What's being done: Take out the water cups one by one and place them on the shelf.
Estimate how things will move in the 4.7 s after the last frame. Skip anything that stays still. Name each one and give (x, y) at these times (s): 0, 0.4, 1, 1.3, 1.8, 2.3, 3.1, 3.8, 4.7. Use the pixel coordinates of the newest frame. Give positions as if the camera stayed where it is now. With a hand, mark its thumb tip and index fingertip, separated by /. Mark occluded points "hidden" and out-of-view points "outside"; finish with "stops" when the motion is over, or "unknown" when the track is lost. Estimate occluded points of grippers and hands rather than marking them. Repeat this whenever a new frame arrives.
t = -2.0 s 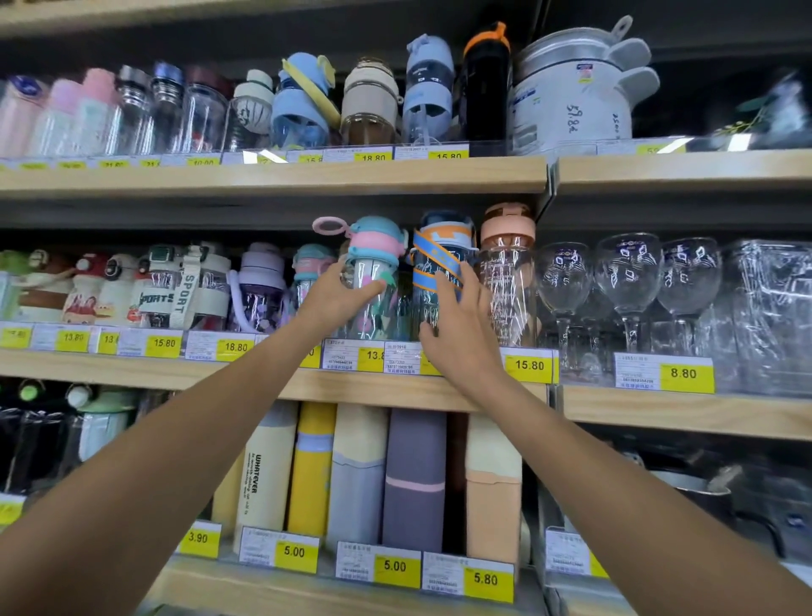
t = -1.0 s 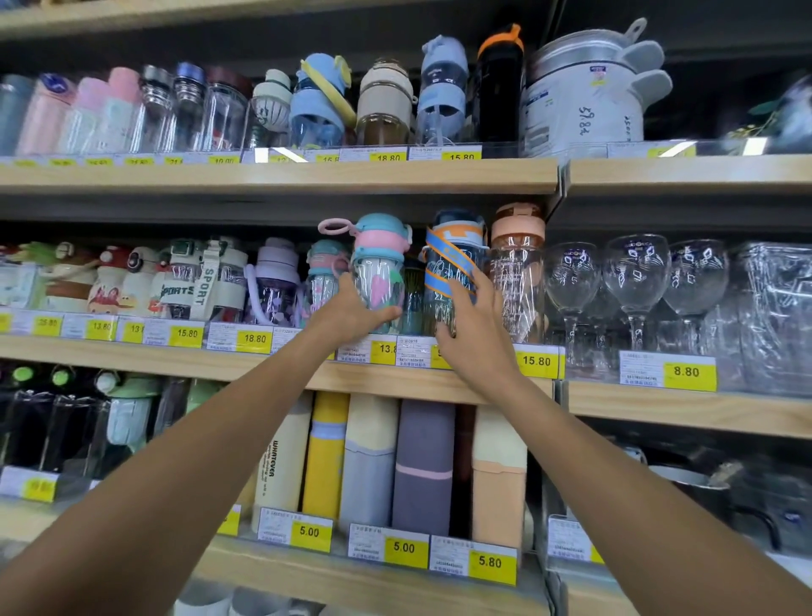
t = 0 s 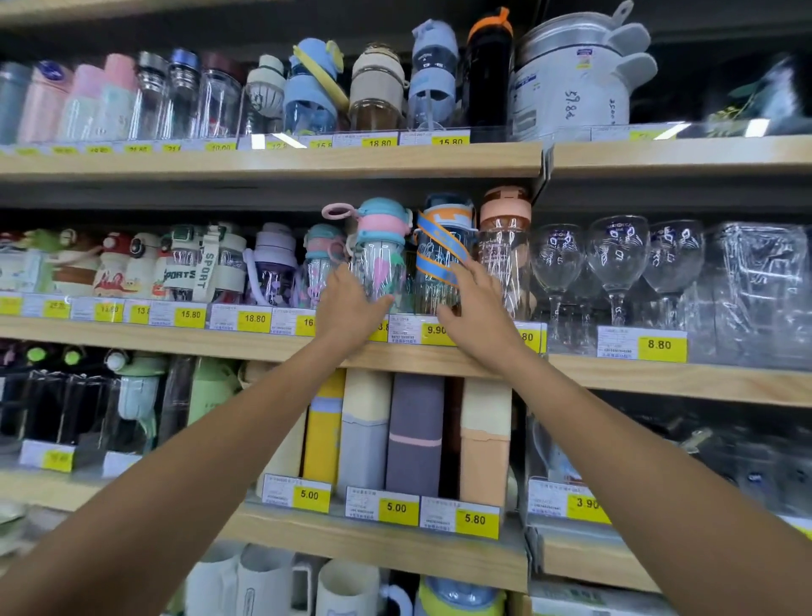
left hand: (391, 295)/(346, 268) (484, 397)/(456, 371) outside unknown
right hand: (443, 303)/(447, 270) (565, 411)/(541, 391) outside unknown

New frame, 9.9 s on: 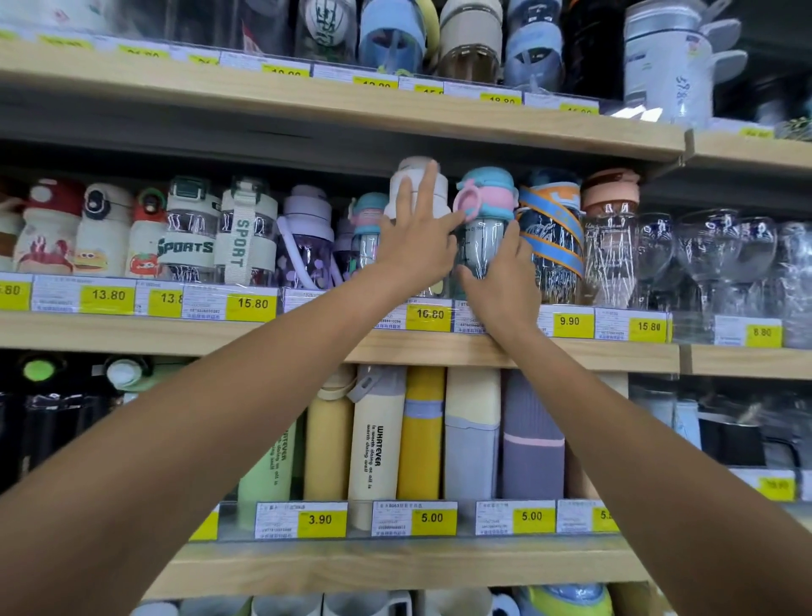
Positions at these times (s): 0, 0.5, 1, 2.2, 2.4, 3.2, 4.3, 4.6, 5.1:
left hand: (447, 235)/(467, 209) (440, 262)/(388, 214) (439, 287)/(410, 242) outside outside unknown
right hand: (460, 265)/(518, 218) (461, 266)/(520, 222) (495, 288)/(511, 271) unknown

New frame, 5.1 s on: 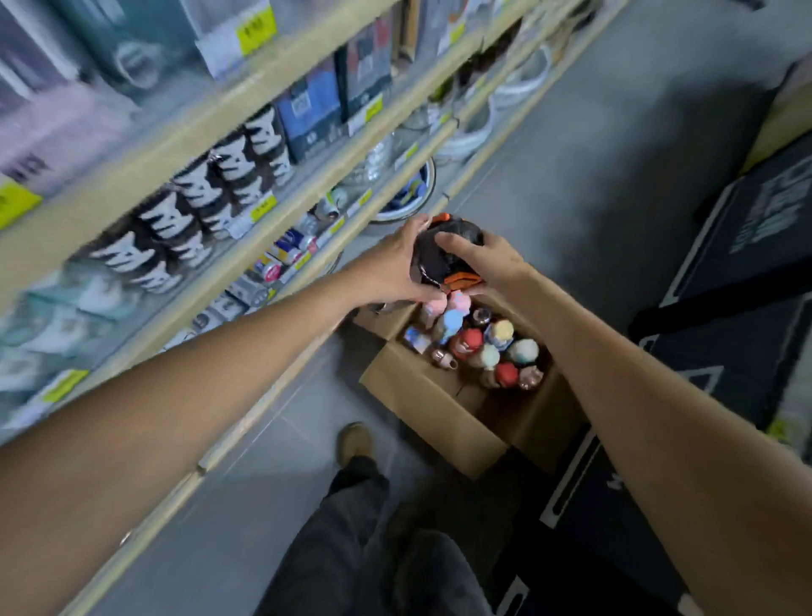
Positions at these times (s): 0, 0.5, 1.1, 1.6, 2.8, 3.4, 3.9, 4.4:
black and orange SPORTS bottle: (444, 257) (265, 409) hidden hidden hidden hidden hidden hidden
left hand: (443, 294)/(424, 215) (347, 342)/(299, 263) unknown
right hand: (435, 237)/(443, 242) (132, 170)/(148, 190) unknown

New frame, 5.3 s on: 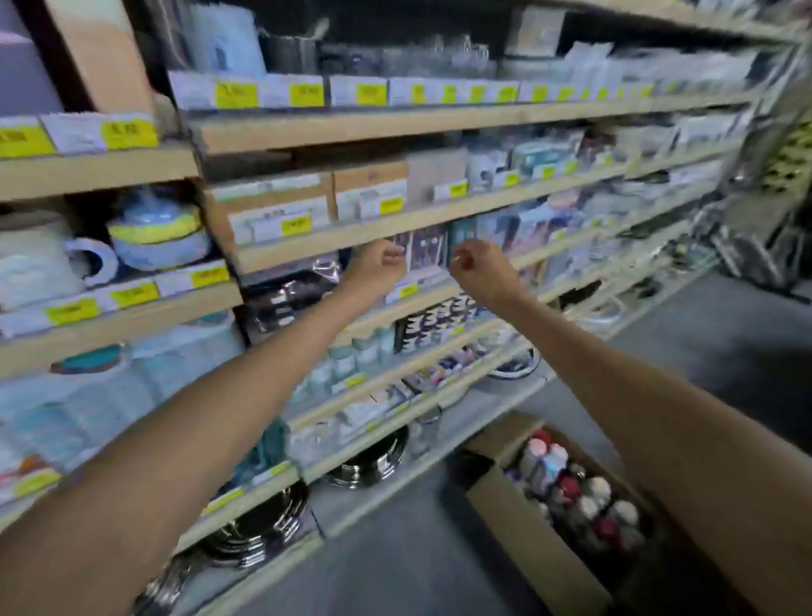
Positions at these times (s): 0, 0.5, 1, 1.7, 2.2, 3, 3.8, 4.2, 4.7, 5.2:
clear bottle with pink loop lid: hidden (528, 498) (528, 498) (528, 498) (534, 505) (574, 486) (557, 368) (511, 298) (409, 206) outside
left hand: (399, 265)/(404, 263) (538, 386)/(536, 389) (586, 427)/(583, 422) (568, 512)/(560, 512) (552, 531)/(545, 530) (578, 499)/(566, 484) (572, 346)/(548, 343) (520, 259)/(511, 261) (421, 148)/(403, 155) outside
right hand: (456, 266)/(454, 269) (587, 389)/(585, 390) (623, 447)/(611, 445) (572, 524)/(569, 525) (550, 543)/(548, 539) (575, 478)/(573, 485) (577, 359)/(563, 353) (529, 300)/(517, 283) (431, 203)/(411, 184) outside

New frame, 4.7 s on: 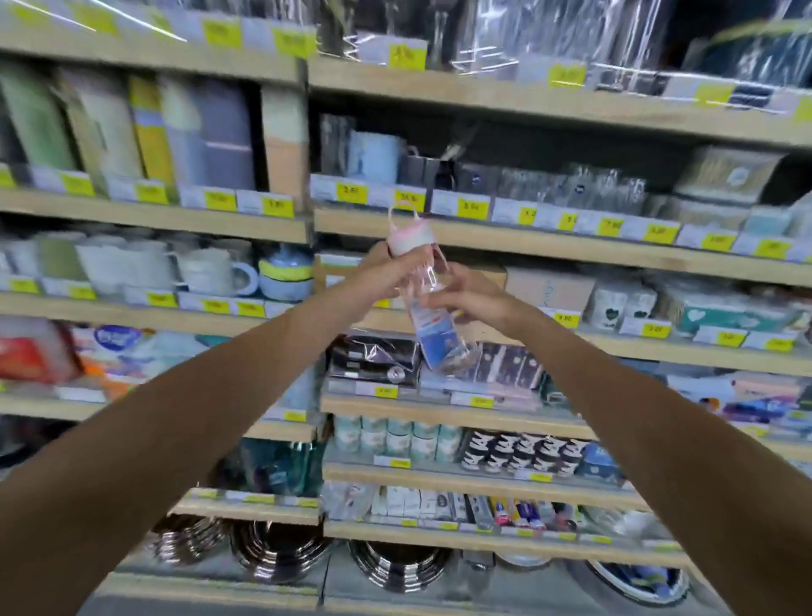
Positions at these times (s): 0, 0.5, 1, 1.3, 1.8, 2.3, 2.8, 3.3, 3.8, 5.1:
clear bottle with pink loop lid: (430, 298) (167, 116) outside outside outside outside outside outside outside hidden
left hand: (433, 249)/(425, 250) (128, 80)/(163, 106) outside outside outside outside outside outside outside (333, 377)/(333, 372)
right hand: (413, 302)/(417, 279) (74, 86)/(146, 107) outside outside outside outside outside outside outside (376, 398)/(382, 388)

